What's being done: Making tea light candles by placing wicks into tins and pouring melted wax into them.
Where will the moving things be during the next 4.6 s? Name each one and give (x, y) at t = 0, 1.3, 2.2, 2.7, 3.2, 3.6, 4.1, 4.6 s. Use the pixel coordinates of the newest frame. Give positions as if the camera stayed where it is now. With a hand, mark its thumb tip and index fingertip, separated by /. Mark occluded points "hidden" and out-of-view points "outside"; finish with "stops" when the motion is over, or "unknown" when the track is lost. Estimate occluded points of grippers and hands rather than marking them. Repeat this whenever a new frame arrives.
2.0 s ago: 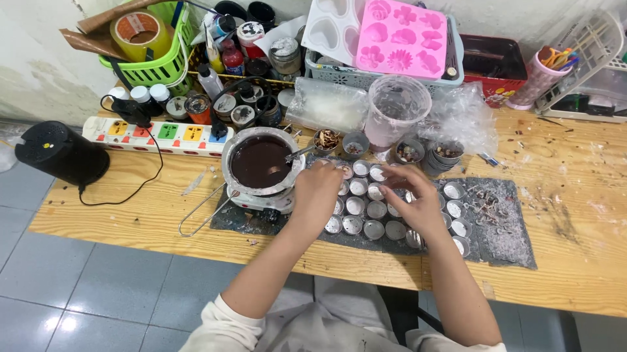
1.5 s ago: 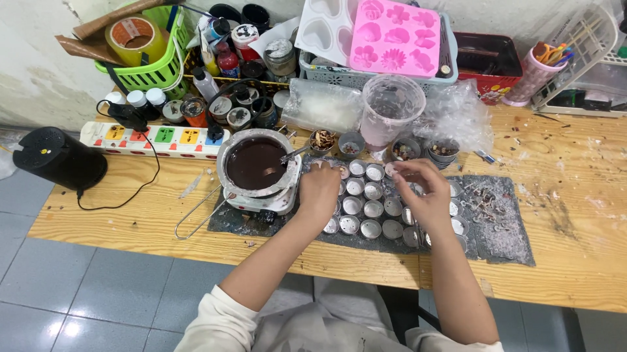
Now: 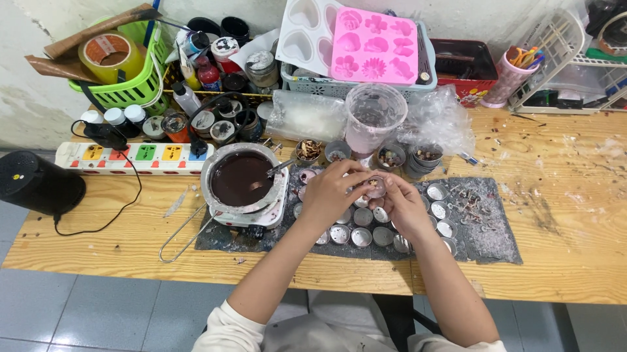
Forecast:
left hand: (368, 189)/(370, 176) (369, 187)/(367, 179) (374, 197)/(368, 182) (347, 173)/(343, 169) (336, 179)/(335, 169) (362, 198)/(363, 184) (365, 202)/(364, 181) (362, 204)/(363, 182)
right hand: (390, 178)/(371, 174) (391, 176)/(373, 177) (388, 175)/(370, 172) (401, 170)/(382, 162) (395, 179)/(393, 172) (375, 188)/(377, 182) (376, 193)/(377, 181) (377, 190)/(378, 176)

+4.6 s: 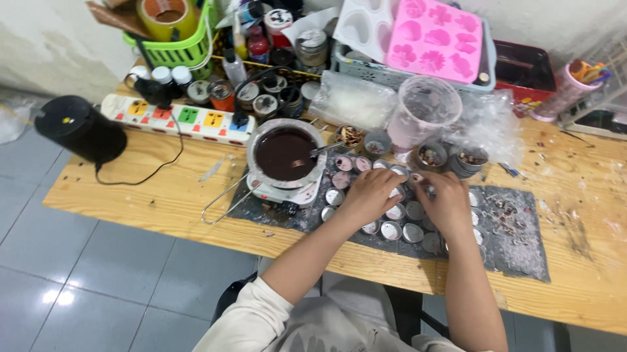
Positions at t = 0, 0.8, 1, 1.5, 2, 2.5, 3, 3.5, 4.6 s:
metal spoon: (321, 150) (307, 150) (296, 136) (319, 150) (309, 136) (298, 159) (296, 155) (292, 151) (312, 149)
left hand: (399, 199)/(404, 177) (249, 207)/(228, 176) (247, 205)/(239, 181) (248, 203)/(240, 179) stops
right hand: (416, 188)/(419, 173) (314, 145)/(304, 140) (315, 138)/(308, 132) (334, 129)/(325, 137) (339, 123)/(333, 124) (315, 166)/(307, 159) (310, 159)/(303, 154) (309, 158)/(299, 150) (322, 142)/(317, 143)

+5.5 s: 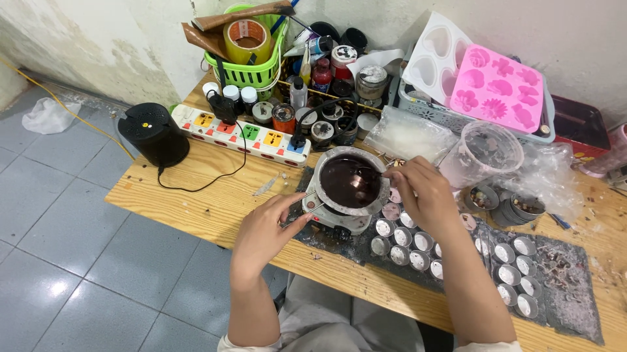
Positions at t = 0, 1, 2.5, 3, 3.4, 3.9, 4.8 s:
metal tweezers: hidden hidden hidden hidden hidden (491, 268) (482, 217)
right hand: (393, 174)/(387, 172) (400, 184)/(395, 185) (424, 154)/(407, 160) (402, 171)/(391, 178) (409, 163)/(393, 168) (499, 236)/(510, 236) (491, 207)/(481, 203)

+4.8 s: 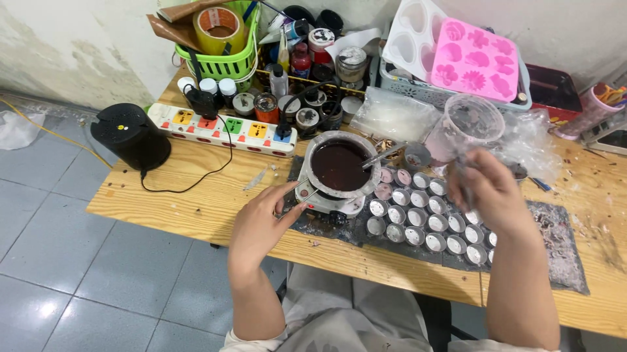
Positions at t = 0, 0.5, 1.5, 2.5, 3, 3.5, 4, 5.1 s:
metal tweezers: (464, 184) (345, 173) (351, 157) (365, 141) (371, 142) (357, 157) (350, 161) (391, 185)
silver tea light tin: hidden hidden (337, 156) (347, 143) (354, 147) (331, 172) (331, 172) (369, 178)
right hand: (472, 173)/(462, 171) (367, 175)/(362, 170) (365, 161)/(369, 153) (383, 153)/(383, 148) (394, 164)/(389, 155) (385, 176)/(378, 166) (367, 166)/(373, 158) (403, 197)/(404, 190)

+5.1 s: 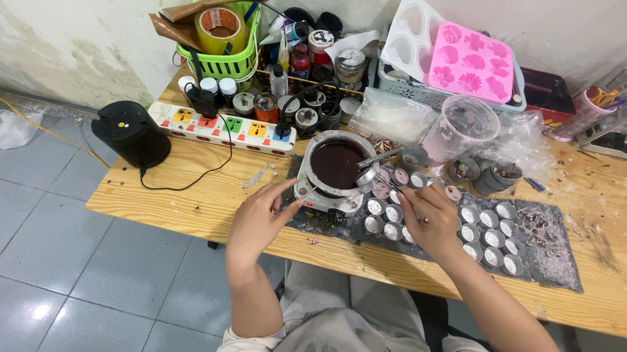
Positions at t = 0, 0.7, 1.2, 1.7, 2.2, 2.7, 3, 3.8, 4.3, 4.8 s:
metal tweezers: (388, 184) (387, 183) (436, 193) (479, 201) (465, 202) (473, 200) (478, 203) (471, 211) (401, 189) (379, 170)
silver tea light tin: (366, 177) (365, 179) (417, 193) (463, 205) (453, 207) (457, 205) (453, 206) (453, 206) hidden hidden
right hand: (400, 195)/(402, 189) (402, 192)/(404, 185) (425, 190)/(426, 189) (497, 211)/(492, 208) (483, 207)/(482, 209) (489, 210)/(486, 209) (488, 212)/(495, 212) (473, 220)/(478, 217) (410, 192)/(414, 190) (396, 178)/(399, 167)

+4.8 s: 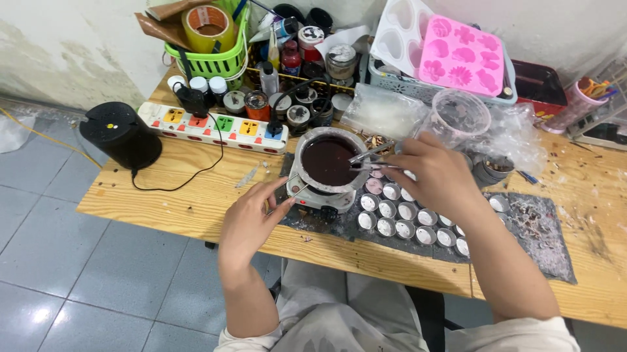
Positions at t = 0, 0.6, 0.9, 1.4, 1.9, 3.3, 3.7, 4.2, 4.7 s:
metal tweezers: (370, 165) (354, 153) (333, 152) (333, 155) (338, 154) (349, 152) (343, 160) (347, 158) (364, 155)
silver tea light tin: hidden hidden (312, 154) hidden hidden (331, 162) (330, 167) (331, 161) (347, 155)
right hand: (387, 173)/(390, 163) (359, 157)/(371, 151) (342, 155)/(346, 147) (342, 161)/(348, 153) (346, 160)/(351, 152) (366, 152)/(367, 146) (356, 166)/(360, 155) (362, 160)/(364, 158) (377, 162)/(382, 161)

